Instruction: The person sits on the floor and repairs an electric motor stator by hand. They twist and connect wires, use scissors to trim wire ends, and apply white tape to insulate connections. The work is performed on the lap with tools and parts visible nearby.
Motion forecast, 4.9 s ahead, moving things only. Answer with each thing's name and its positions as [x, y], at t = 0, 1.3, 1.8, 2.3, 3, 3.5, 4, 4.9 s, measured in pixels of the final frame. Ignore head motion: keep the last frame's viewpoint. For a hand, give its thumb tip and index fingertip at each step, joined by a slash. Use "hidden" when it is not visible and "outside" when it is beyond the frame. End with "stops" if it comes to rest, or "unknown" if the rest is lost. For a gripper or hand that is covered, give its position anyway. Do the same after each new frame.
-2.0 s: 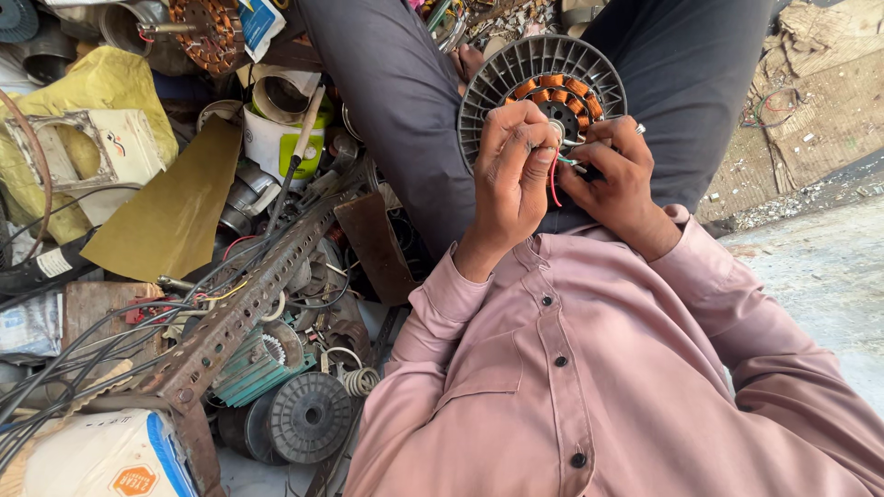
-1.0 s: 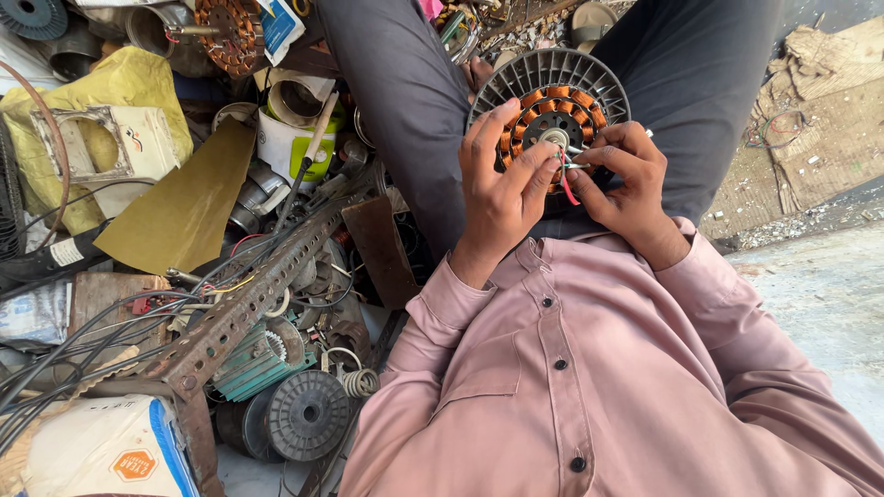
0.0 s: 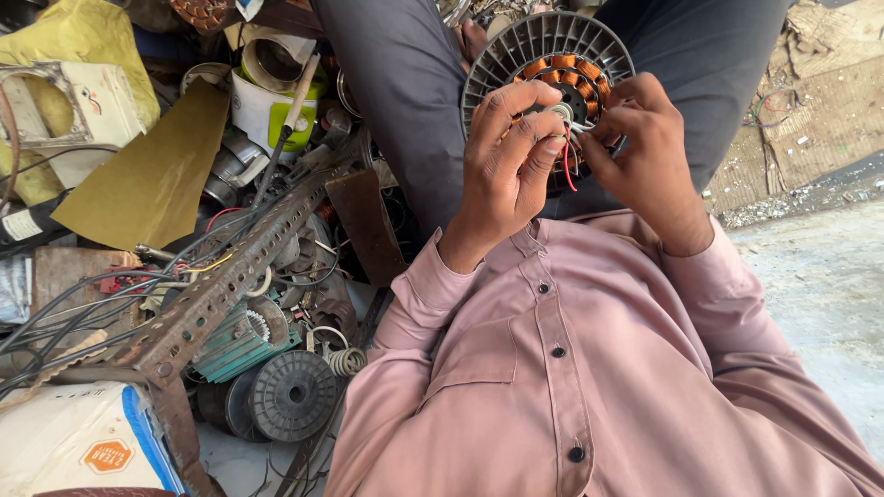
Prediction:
motor stator with copper coils and lead wires: [559, 108] [542, 116] [533, 120] [508, 104] [514, 116] [518, 107] [515, 125] [513, 134]
grey-handled scissors: hidden hidden hidden hidden hidden hidden [675, 53] [616, 141]
left hand: [564, 133]/[560, 122] [501, 145]/[495, 147] [534, 154]/[530, 109] [547, 101]/[556, 104] [538, 138]/[546, 135] [537, 113]/[553, 107] [552, 111]/[567, 97] [563, 128]/[573, 129]
right hand: [584, 137]/[599, 139] [574, 142]/[575, 129] [543, 156]/[549, 121] [580, 67]/[571, 89] outside outside [670, 118]/[681, 87] [610, 201]/[658, 171]

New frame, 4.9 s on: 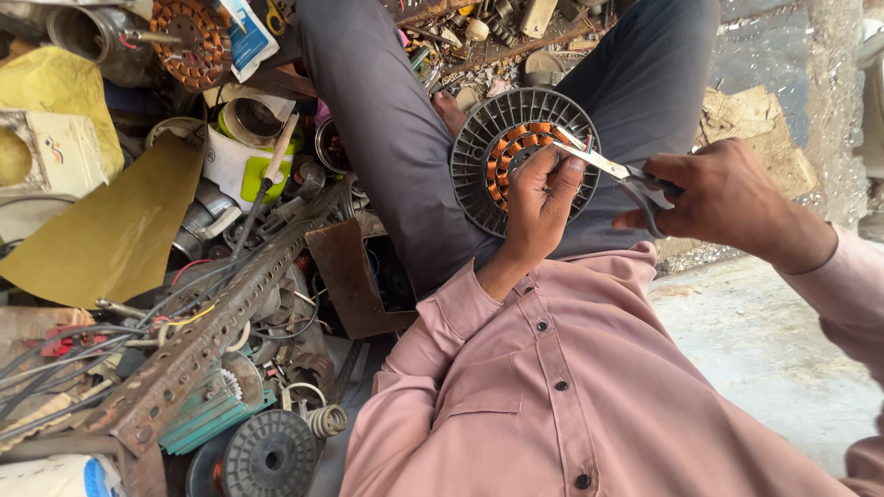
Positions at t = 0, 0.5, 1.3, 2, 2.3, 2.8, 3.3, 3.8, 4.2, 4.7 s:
motor stator with copper coils and lead wires: [532, 166] [537, 163] [539, 164] [539, 164] [539, 164] [541, 162] [542, 161] [541, 160] [555, 157] [563, 129]
grey-handled scissors: [622, 173] [623, 170] [626, 177] [611, 178] [626, 179] [635, 173] [637, 175] [638, 171] [678, 38] hidden
left hand: [580, 159]/[586, 161] [579, 161]/[587, 161] [578, 160]/[584, 171] [575, 164]/[583, 166] [577, 161]/[585, 165] [581, 162]/[588, 166] [580, 162]/[590, 164] [579, 161]/[590, 160] [565, 145]/[578, 151] [545, 169]/[535, 145]
right hand: [621, 226]/[661, 198] [622, 218]/[662, 189] [629, 242]/[665, 203] [614, 233]/[651, 204] [629, 242]/[643, 209] [645, 235]/[669, 207] [642, 236]/[662, 205] [663, 227]/[673, 213] [654, 101]/[687, 65] [676, 138]/[705, 118]

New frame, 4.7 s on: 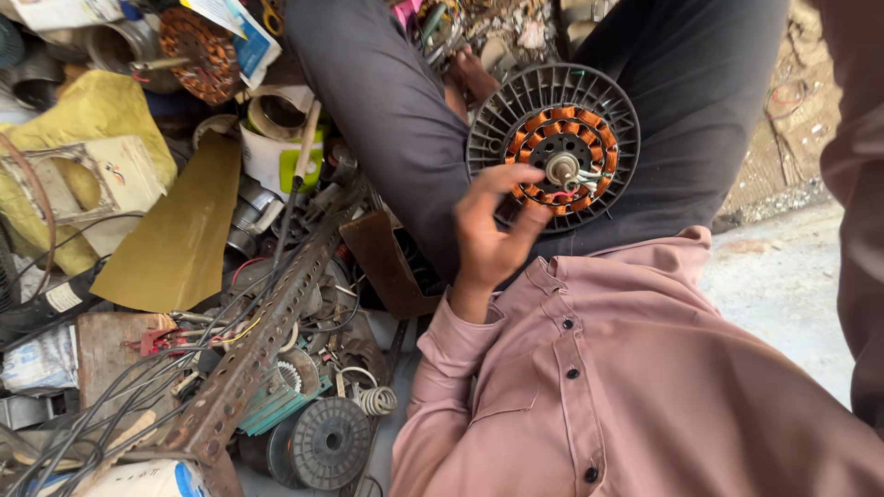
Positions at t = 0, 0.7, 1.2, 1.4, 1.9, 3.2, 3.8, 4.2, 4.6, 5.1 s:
motor stator with copper coils and lead wires: [561, 160] [561, 137] [376, 171] [482, 162] [539, 157] [530, 151] stops
left hand: [543, 206]/[530, 179] [579, 175]/[577, 144] [288, 198]/[308, 181] [458, 182]/[460, 169] [559, 178]/[554, 155] [540, 217]/[505, 120] [499, 198]/[482, 49] outside outside outside
right hand: [711, 113]/[748, 84] [727, 128]/[752, 116] [707, 105]/[722, 104] [641, 198]/[658, 185] [608, 224]/[630, 222] [559, 169]/[562, 156] [644, 51]/[659, 67] outside outside outside

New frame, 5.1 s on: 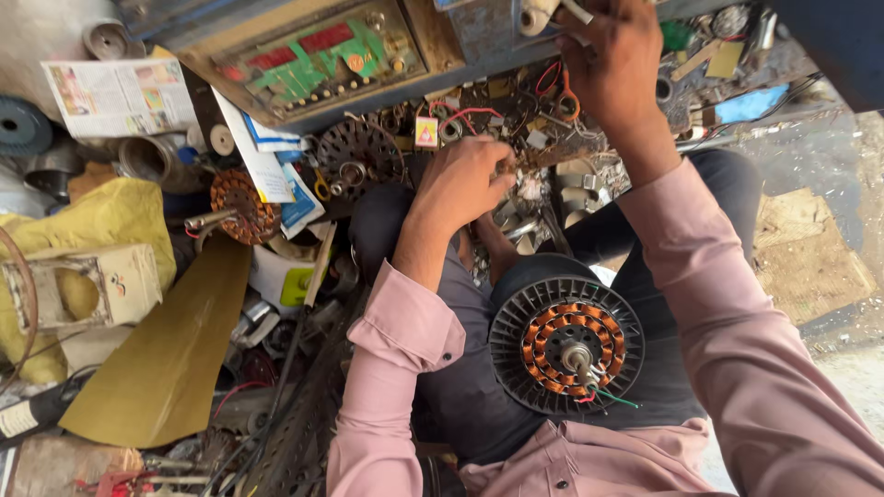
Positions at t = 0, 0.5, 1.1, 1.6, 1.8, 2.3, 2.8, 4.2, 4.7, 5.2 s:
grey-handled scissors: [637, 80] [637, 80] [637, 80] [637, 80] [637, 80] [636, 90] [702, 125] [575, 197] [568, 202] [582, 184]
length of white string: [577, 12] [573, 94] [626, 136] [626, 104] [636, 113] [596, 124] [597, 133] [609, 143] [604, 133] [601, 142]
left hand: [515, 180]/[507, 160] [563, 79]/[563, 27] [599, 132]/[587, 130] [555, 91]/[547, 92] [550, 87]/[541, 87] [549, 98]/[542, 104] [512, 82]/[507, 89] [587, 138]/[583, 132] [557, 122]/[552, 122] [573, 123]/[570, 137]
right hand: [569, 44]/[565, 22] [587, 163]/[598, 164] [665, 145]/[666, 149] [716, 122]/[713, 120] [770, 130]/[771, 128] [632, 106]/[645, 72] [705, 157]/[702, 137] [560, 244]/[561, 225] [562, 249]/[557, 236] [590, 232]/[567, 229]

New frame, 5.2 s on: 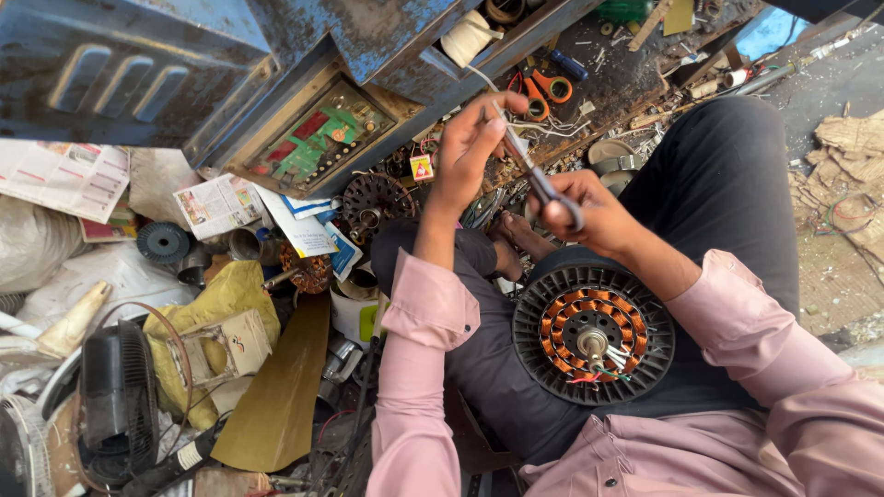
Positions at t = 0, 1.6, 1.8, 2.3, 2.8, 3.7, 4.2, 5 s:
motor stator with copper coils and lead wires: [593, 335] [593, 335] [593, 335] [593, 335] [593, 335] [545, 325] [551, 307] [557, 298]
grey-handled scissors: [532, 170] [523, 148] [524, 148] [602, 87] hidden hidden hidden hidden
length of white string: [532, 127] [519, 137] [506, 121] [506, 99] [425, 379] hidden hidden hidden
left hand: [498, 119]/[504, 132] [502, 107]/[504, 126] [500, 105]/[502, 124] [500, 109]/[502, 85] [523, 436]/[497, 405] [555, 390]/[509, 359] [555, 355]/[538, 347] [539, 346]/[537, 343]
right hand: [550, 211]/[538, 215] [603, 139]/[563, 176] [614, 129]/[579, 177] [633, 100]/[651, 78] unknown

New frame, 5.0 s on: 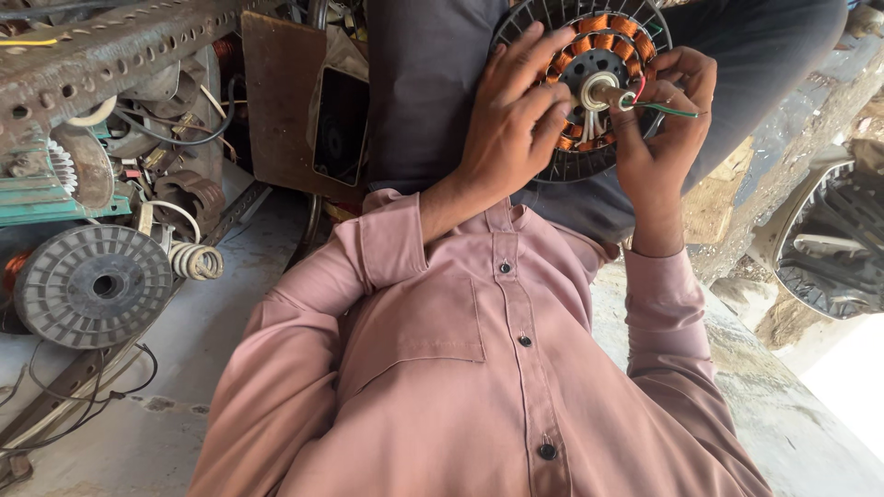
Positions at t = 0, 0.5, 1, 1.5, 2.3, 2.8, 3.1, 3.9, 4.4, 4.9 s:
length of white string: hidden hidden hidden [617, 126] [646, 123] [641, 126] [630, 133] [615, 132] [612, 136] [619, 134]
left hand: [564, 107]/[563, 103] [561, 119]/[567, 92] [567, 119]/[569, 95] [552, 111]/[550, 104] [584, 111]/[586, 134] [615, 132]/[620, 100] [619, 132]/[630, 95] [602, 137]/[626, 113] [607, 147]/[615, 125] [599, 136]/[607, 120]
right hand: [608, 95]/[623, 99] [608, 105]/[620, 115] [597, 110]/[605, 118] [724, 130]/[728, 117] [703, 138]/[708, 141] [644, 132]/[659, 129] [621, 157]/[637, 149] [607, 145]/[614, 137] [611, 149]/[616, 139] [650, 126]/[672, 115]

